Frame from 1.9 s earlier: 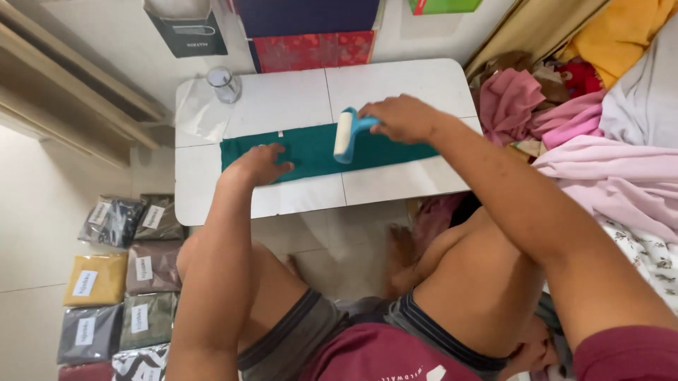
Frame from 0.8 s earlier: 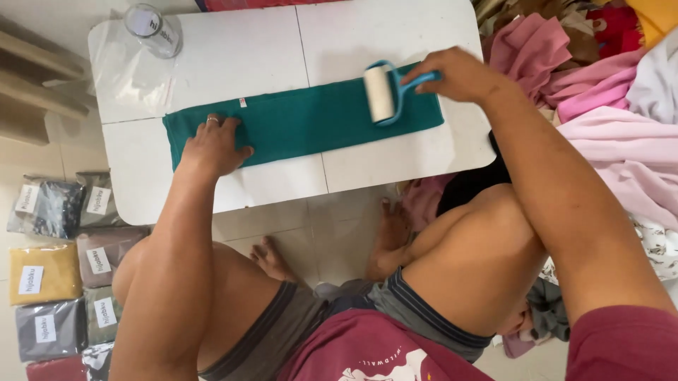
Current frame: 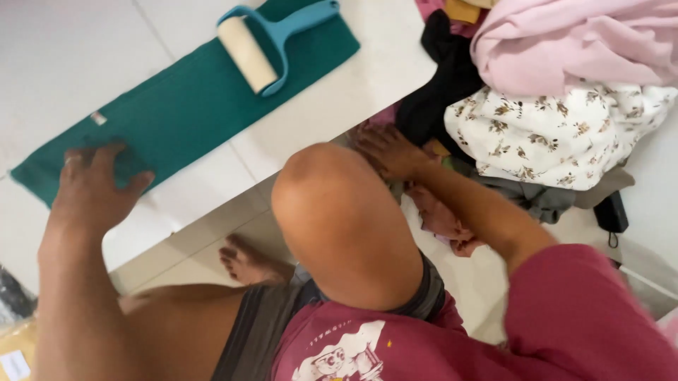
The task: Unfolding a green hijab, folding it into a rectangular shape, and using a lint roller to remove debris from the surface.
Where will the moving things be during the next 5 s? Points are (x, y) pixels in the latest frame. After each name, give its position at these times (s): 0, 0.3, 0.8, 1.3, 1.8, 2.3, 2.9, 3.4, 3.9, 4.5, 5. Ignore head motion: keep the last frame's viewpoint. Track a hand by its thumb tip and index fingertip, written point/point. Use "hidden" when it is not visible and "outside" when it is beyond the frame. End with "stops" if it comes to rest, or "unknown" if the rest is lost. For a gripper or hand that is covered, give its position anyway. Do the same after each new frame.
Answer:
blue lint roller with white roll: (266, 45) (266, 45) (266, 45) (238, 84) (294, 33) (314, 24) (213, 122) (314, 43) (160, 164) (116, 200) (114, 209)
left hand: (143, 179)/(113, 150) (146, 181)/(111, 151) (151, 172)/(127, 149) (145, 181)/(117, 153) (139, 185)/(108, 155) (136, 192)/(99, 152) (139, 198)/(97, 154) (129, 194)/(92, 159) (87, 201)/(71, 177) (66, 188)/(46, 165) (76, 193)/(61, 171)
right hand: (377, 168)/(360, 141) (417, 149)/(424, 150) (398, 83)/(389, 67) (261, 73)/(246, 55) (323, 21)/(292, 10) (346, 11)/(314, 2) (246, 110)/(222, 112) (349, 33)/(320, 24) (183, 155)/(154, 152) (132, 195)/(116, 196) (136, 200)/(115, 200)

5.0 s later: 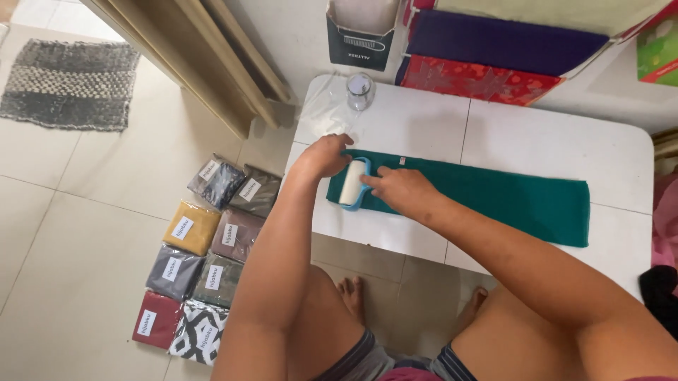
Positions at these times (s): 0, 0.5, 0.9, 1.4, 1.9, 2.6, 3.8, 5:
blue lint roller with white roll: (357, 183) (437, 178) (347, 165) (376, 167) (500, 173) (588, 190) (568, 213) (540, 200)
left hand: (346, 159)/(349, 144) (339, 158)/(341, 143) (338, 158)/(339, 148) (349, 172)/(351, 157) (356, 172)/(351, 155) (355, 165)/(345, 145) (358, 167)/(349, 148) (353, 169)/(345, 149)
right hand: (379, 191)/(367, 180) (457, 178)/(442, 166) (369, 169)/(360, 161) (402, 175)/(390, 163) (535, 181)/(520, 167) (622, 198)/(605, 183) (597, 210)/(597, 204) (574, 211)/(557, 197)

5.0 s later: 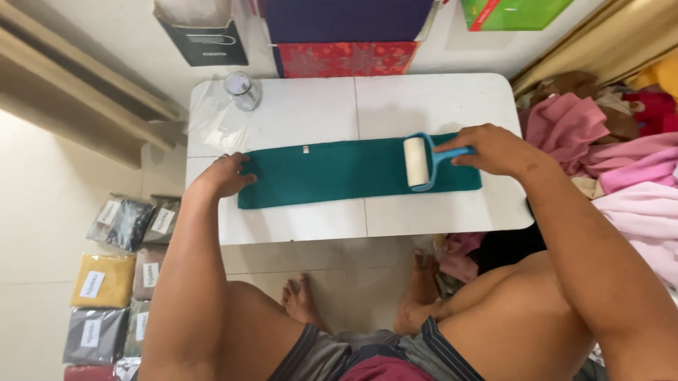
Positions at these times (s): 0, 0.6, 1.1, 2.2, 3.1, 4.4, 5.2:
blue lint roller with white roll: (426, 160) (285, 165) (279, 168) (368, 169) (448, 131) (409, 135) (352, 178)
left hand: (254, 179)/(243, 161) (238, 173)/(233, 156) (233, 172)/(231, 157) (258, 188)/(253, 165) (253, 177)/(241, 163) stops
right hand: (454, 162)/(439, 153) (306, 162)/(296, 157) (302, 166)/(292, 162) (400, 171)/(379, 164) (466, 145)/(463, 133) (426, 145)/(432, 142) (377, 181)/(367, 174)

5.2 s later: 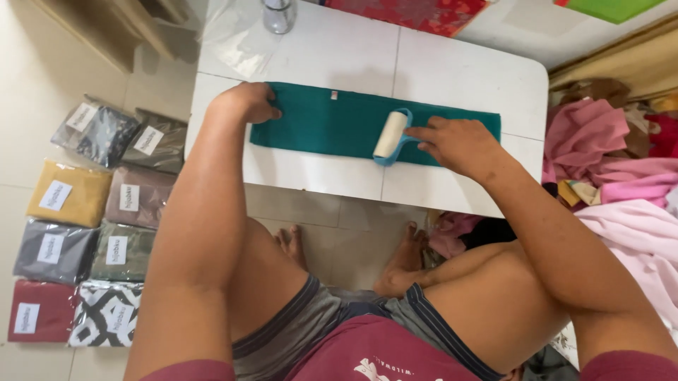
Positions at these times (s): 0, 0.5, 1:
blue lint roller with white roll: (396, 137) (266, 119) (365, 120)
left hand: (278, 115)/(269, 102) (264, 88)/(263, 75) (271, 89)/(268, 74)
right hand: (424, 145)/(411, 135) (305, 121)/(282, 112) (404, 130)/(379, 115)

